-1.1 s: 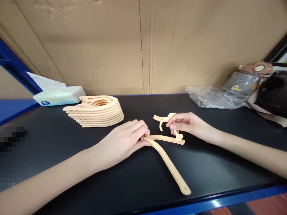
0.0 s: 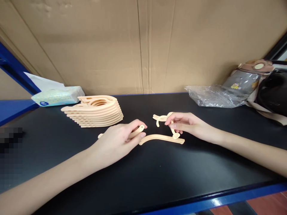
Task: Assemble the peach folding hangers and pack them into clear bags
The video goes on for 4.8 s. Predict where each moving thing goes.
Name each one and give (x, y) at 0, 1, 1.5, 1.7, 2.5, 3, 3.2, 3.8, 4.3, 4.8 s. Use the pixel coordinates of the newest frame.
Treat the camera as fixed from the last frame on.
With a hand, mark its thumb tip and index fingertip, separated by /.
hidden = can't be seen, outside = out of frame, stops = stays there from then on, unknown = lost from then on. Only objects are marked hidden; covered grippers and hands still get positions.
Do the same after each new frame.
peach curved hanger arm: (135, 133) (150, 135) (152, 134) (153, 135) (155, 136) stops
left hand: (145, 132)/(144, 131) (147, 139)/(153, 139) (150, 139)/(153, 139) (150, 140)/(157, 136) (151, 140)/(161, 135) (150, 140)/(161, 133) (149, 139)/(161, 131) (146, 139)/(158, 130) (148, 138)/(159, 133) (148, 138)/(159, 134)
right hand: (169, 126)/(168, 128) (167, 134)/(165, 132) (167, 131)/(165, 128) (168, 129)/(167, 127) (167, 131)/(166, 128) (166, 130)/(165, 128) stops

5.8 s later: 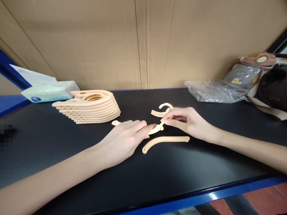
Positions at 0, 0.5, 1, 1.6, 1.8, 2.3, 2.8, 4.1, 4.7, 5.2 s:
peach curved hanger arm: (152, 131) (152, 131) (152, 131) (150, 133) (138, 137) (128, 140) (130, 143) (128, 142) (124, 146) (124, 149)
peach hanger hook: (171, 108) (171, 108) (171, 109) (168, 113) (165, 115) (146, 107) (151, 108) (149, 109) (145, 109) (148, 115)
left hand: (143, 132)/(154, 127) (144, 133)/(154, 128) (145, 134)/(155, 127) (151, 134)/(152, 135) (150, 134)/(148, 137) (146, 128)/(142, 130) (151, 129)/(144, 133) (150, 124)/(150, 128) (149, 122)/(150, 126) (151, 125)/(153, 129)
right hand: (164, 122)/(162, 125) (164, 123)/(162, 126) (163, 125)/(162, 129) (160, 130)/(157, 131) (162, 134)/(153, 127) (164, 134)/(164, 137) (164, 134)/(164, 137) (165, 132)/(165, 138) (165, 138)/(165, 139) (165, 139)/(166, 136)

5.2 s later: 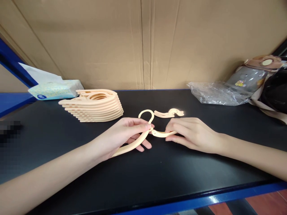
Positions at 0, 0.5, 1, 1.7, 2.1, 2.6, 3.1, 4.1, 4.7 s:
peach curved hanger arm: (128, 148) (127, 149) (128, 151) (131, 152) (131, 150) (132, 149) (133, 149) (139, 149) (163, 153)
peach hanger hook: (152, 115) (155, 117) (158, 118) (158, 116) (160, 117) (161, 117) (162, 117) (159, 116) (159, 122)
peach curved hanger arm: (167, 134) (167, 134) (165, 137) (164, 140) (163, 140) (163, 140) (164, 140) (165, 121) (162, 120)
left hand: (155, 125)/(156, 129) (156, 126)/(158, 131) (158, 131)/(159, 134) (158, 134)/(158, 136) (159, 132)/(159, 135) (159, 132)/(160, 135) (160, 133)/(160, 137) (159, 135)/(160, 140) (158, 147)/(162, 134)
right hand: (168, 139)/(169, 137) (168, 138)/(164, 133) (168, 139)/(165, 134) (168, 144)/(161, 136) (168, 143)/(161, 139) (168, 144)/(161, 140) (168, 143)/(161, 138) (170, 135)/(162, 127) (169, 131)/(168, 129)

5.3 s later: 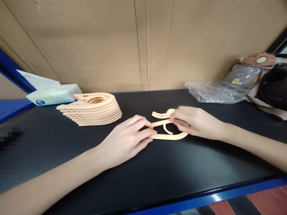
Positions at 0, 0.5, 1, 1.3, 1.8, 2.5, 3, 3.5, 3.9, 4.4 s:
peach curved hanger arm: (172, 137) (172, 136) (175, 136) (177, 136) (176, 137) (171, 136) (169, 136) (171, 144) (170, 136) (170, 132)
peach hanger hook: (165, 127) (165, 127) (168, 127) (169, 126) (170, 127) (169, 127) (170, 129) (168, 126) (167, 119) (168, 117)
peach curved hanger arm: (166, 122) (170, 122) (172, 121) (174, 121) (173, 121) (171, 122) (167, 123) (170, 121) (169, 115) (171, 112)
peach notched hanger end piece: (166, 114) (166, 114) (166, 114) (166, 114) (166, 113) (162, 145) (150, 133) (148, 131) (144, 131) (145, 138)
left hand: (152, 137)/(156, 136) (152, 140)/(159, 135) (155, 147)/(163, 136) (157, 151)/(165, 136) (157, 149)/(165, 129) (162, 150)/(161, 146) (152, 135)/(151, 138) (150, 134)/(149, 135) (145, 133)/(143, 137) (151, 138)/(147, 139)
right hand: (176, 122)/(174, 125) (177, 115)/(176, 114) (178, 115)/(181, 115) (178, 116)/(181, 116) (177, 116)/(180, 117) (172, 140)/(177, 143) (171, 135)/(174, 132) (175, 142)/(178, 145) (174, 136)/(175, 139) (170, 135)/(172, 134)

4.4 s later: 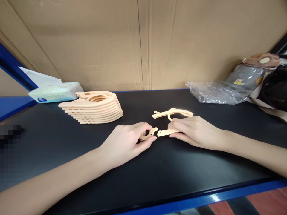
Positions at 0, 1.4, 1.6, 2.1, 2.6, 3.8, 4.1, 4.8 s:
peach curved hanger arm: (171, 131) (171, 137) stops
peach notched hanger end piece: (147, 136) (152, 140) stops
left hand: (152, 137)/(148, 138) (160, 146)/(147, 145) (161, 147)/(146, 146) (160, 145)/(149, 147) (160, 146)/(145, 146) (155, 141)/(143, 145) (154, 141)/(142, 144) (158, 147)/(144, 145)
right hand: (172, 134)/(173, 134) (171, 139)/(172, 138) (171, 140)/(172, 138) (171, 141)/(172, 138) (172, 143)/(173, 141) (170, 142)/(173, 142) stops

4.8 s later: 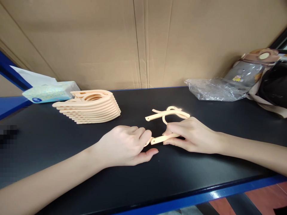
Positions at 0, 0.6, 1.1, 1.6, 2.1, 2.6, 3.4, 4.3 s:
peach curved hanger arm: (169, 137) (167, 139) (168, 137) (169, 144) (170, 141) (173, 142) (168, 139) (143, 147)
peach hanger hook: (164, 118) (164, 118) (163, 122) (162, 123) (164, 114) (166, 110) (161, 123) (156, 134)
peach curved hanger arm: (167, 113) (167, 111) (162, 117) (162, 116) (166, 107) (168, 104) (164, 117) (161, 142)
peach notched hanger end piece: (148, 142) hidden hidden (109, 136) (147, 124) (162, 129) (156, 132) (148, 128)
left hand: (155, 146)/(141, 144) (158, 145)/(145, 146) (154, 142)/(144, 145) (147, 148)/(146, 150) (148, 135)/(156, 122) (145, 135)/(159, 134) (147, 136)/(156, 135) (147, 134)/(145, 127)
right hand: (166, 140)/(169, 141) (167, 141)/(170, 140) (171, 133)/(171, 125) (171, 124)/(169, 124) (175, 115)/(171, 116) (175, 114)/(170, 113) (170, 126)/(169, 126) (167, 157)/(155, 140)

